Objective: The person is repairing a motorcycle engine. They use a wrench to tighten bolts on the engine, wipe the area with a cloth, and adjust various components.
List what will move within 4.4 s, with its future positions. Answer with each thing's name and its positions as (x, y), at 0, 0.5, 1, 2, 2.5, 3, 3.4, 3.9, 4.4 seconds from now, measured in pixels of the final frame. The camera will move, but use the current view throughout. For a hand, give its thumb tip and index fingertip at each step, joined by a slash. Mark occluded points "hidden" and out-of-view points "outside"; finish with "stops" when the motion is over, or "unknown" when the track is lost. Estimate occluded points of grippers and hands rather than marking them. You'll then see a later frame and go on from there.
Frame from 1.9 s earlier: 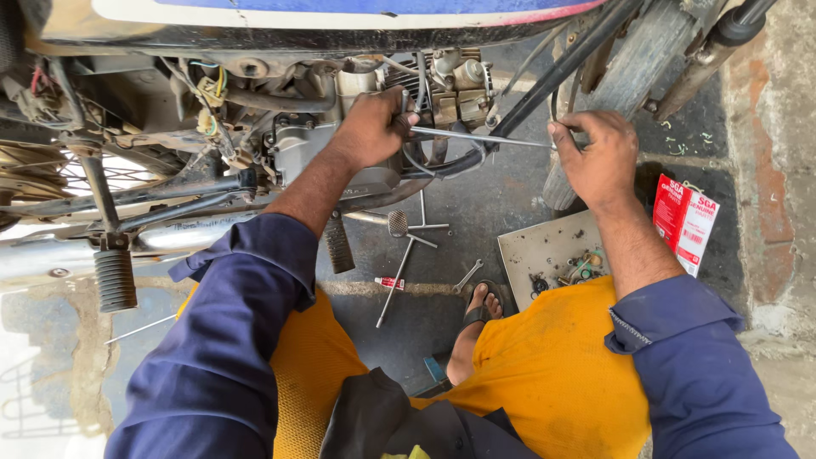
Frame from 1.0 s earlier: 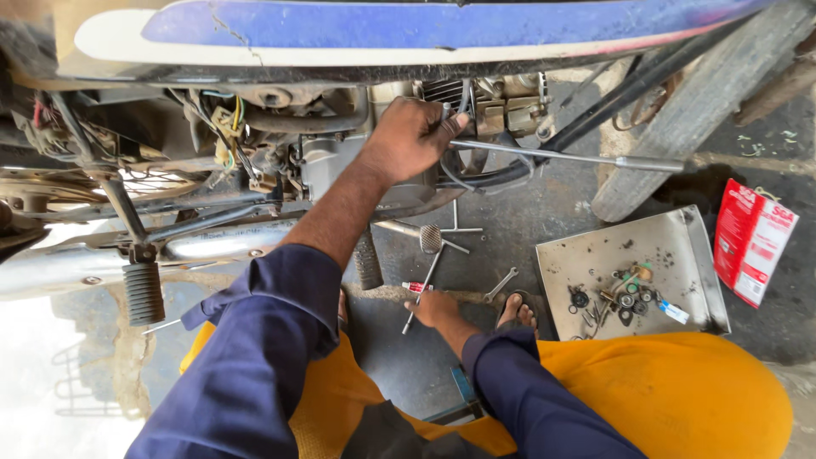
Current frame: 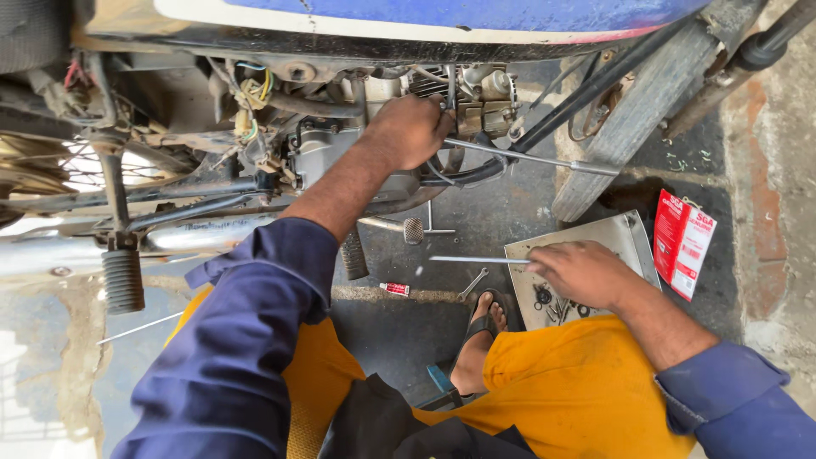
slim T-handle wrench: (510, 261) (492, 213) (488, 215) (490, 201) (490, 203) (493, 205) (486, 225) (496, 200) (490, 200)
left hand: (453, 113)/(433, 126) (452, 110)/(429, 126) (452, 109)/(433, 127) (447, 106)/(436, 95) (451, 108)/(435, 89) (452, 105)/(422, 117) (449, 105)/(420, 115) (448, 100)/(435, 95) (448, 100)/(434, 91)
right hand: (529, 274)/(529, 262) (522, 221)/(528, 217) (521, 225)/(528, 223) (523, 218)/(534, 218) (527, 224)/(535, 225) (527, 224)/(537, 229) (524, 223)/(532, 223) stops

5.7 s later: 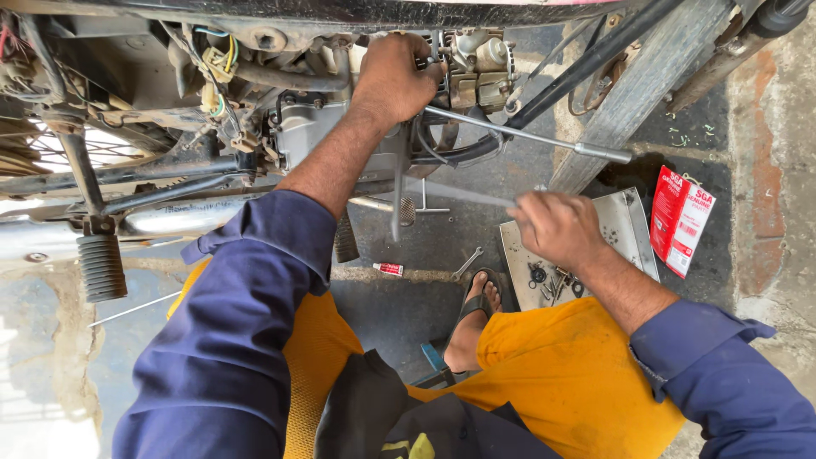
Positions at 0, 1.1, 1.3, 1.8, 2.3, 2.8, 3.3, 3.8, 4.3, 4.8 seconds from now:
long T-handle wrench with thick socket: (520, 133) (519, 128) (519, 128) (511, 135) (510, 140) (503, 151) (498, 205) (541, 188) (529, 210) (454, 311)
slim T-handle wrench: (477, 195) (473, 196) (466, 213) (527, 137) (527, 142) (530, 142) (514, 194) (568, 172) (510, 222) (458, 321)
left hand: (440, 71)/(425, 59) (443, 68)/(426, 58) (443, 68)/(425, 67) (443, 74)/(429, 82) (437, 78)/(422, 86) (423, 81)/(429, 66) (427, 114)/(428, 72) (433, 85)/(426, 45) (456, 61)/(437, 52) (456, 77)/(462, 24)
right hand: (514, 205)/(524, 207) (506, 218)/(520, 216) (500, 214)/(519, 219) (541, 155)/(565, 158) (549, 162)/(578, 170) (537, 171)/(562, 195) (513, 238)/(530, 247) (579, 235)/(590, 240) (567, 254)/(582, 248) (504, 318)/(500, 306)

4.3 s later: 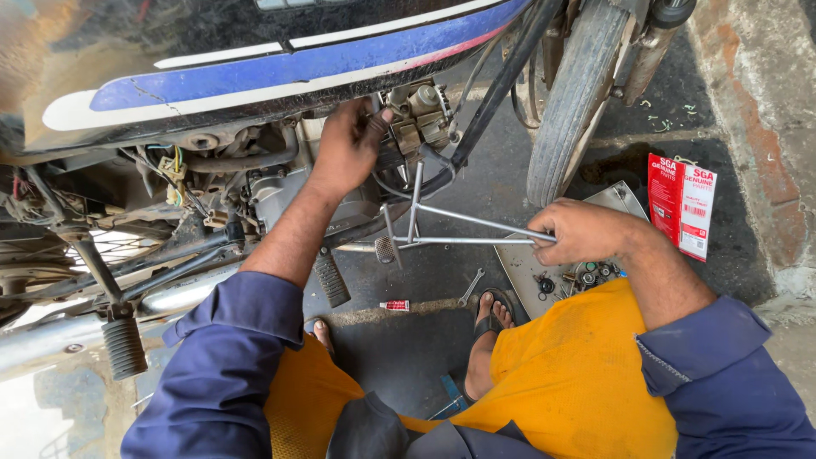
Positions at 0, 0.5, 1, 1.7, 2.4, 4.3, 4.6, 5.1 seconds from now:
long T-handle wrench with thick socket: (497, 226) (452, 336) (449, 306) (421, 313) (410, 335) stops
slim T-handle wrench: (478, 241) (454, 345) (446, 310) (396, 344) stops
yellow-green and dark cloth: (370, 432) (370, 432) (370, 432) (370, 432) (370, 432) outside (408, 250) (397, 234)
left hand: (389, 113)/(375, 109) (397, 124)/(391, 82) (366, 167)/(356, 147) (311, 200)/(306, 181) (375, 163)/(365, 138) (367, 205)/(365, 156) (377, 239)/(380, 225) (369, 223)/(420, 231)
right hand: (538, 260)/(552, 253) (498, 334)/(493, 323) (491, 319)/(488, 311) (394, 372)/(405, 346) (403, 203)/(407, 193) outside (438, 228)/(426, 222) (412, 293)/(417, 227)

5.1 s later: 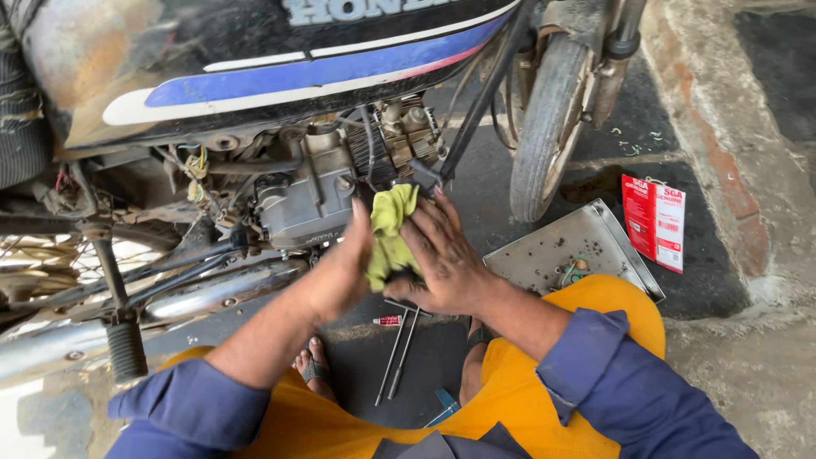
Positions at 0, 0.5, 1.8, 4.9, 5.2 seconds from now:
yellow-green and dark cloth: (393, 236) (479, 259) (376, 272) hidden (272, 366)
left hand: (367, 219)/(413, 230) (480, 303)/(449, 227) (398, 226)/(386, 212) unknown
right hand: (407, 278)/(411, 219) (461, 223)/(422, 230) (456, 456)/(452, 453) (458, 210)/(456, 203) (469, 199)/(471, 193)

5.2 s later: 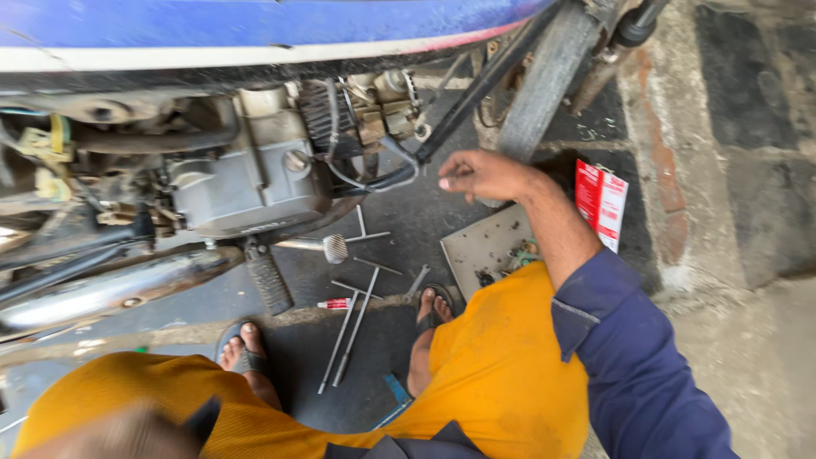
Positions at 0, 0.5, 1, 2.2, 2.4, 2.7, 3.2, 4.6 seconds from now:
yellow-green and dark cloth: (198, 423) (258, 347) (398, 382) (268, 354) (270, 318) (266, 310) (256, 314) (269, 314)
flat metal bracket plate: hidden hidden hidden hidden hidden hidden (377, 133) (391, 161)
left hand: outside/(177, 417) (278, 354)/(279, 325) outside/(359, 430) (300, 308)/(285, 296) (289, 274)/(235, 289) (268, 270)/(220, 281) (251, 271)/(198, 287) (264, 268)/(217, 289)
right hand: (442, 187)/(443, 177) (419, 221)/(415, 207) (388, 363)/(346, 345) (389, 264)/(387, 260) (394, 163)/(393, 163) (393, 126)/(392, 119) (393, 152)/(394, 158) (381, 161)/(386, 155)

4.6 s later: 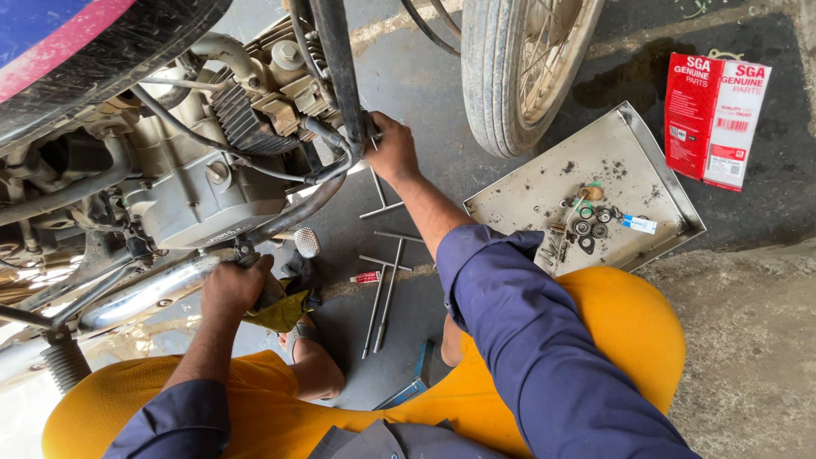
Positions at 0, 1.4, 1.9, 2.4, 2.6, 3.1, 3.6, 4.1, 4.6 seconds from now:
flat metal bracket plate: (369, 131) (374, 143) (378, 159) stops
left hand: (270, 259)/(241, 280) (271, 256)/(246, 281) (268, 253)/(250, 266) (269, 257)/(255, 264) (269, 255)/(254, 264) (271, 255)/(257, 270) (271, 256)/(261, 273) (268, 255)/(255, 265) (266, 256)/(255, 264)
right hand: (357, 134)/(361, 126) (358, 166)/(369, 157) (348, 142)/(353, 127) (338, 119)/(345, 101) (340, 96)/(343, 91) (342, 119)/(341, 122) (348, 117)/(348, 122) (347, 113)/(349, 118) (373, 139)/(383, 132)

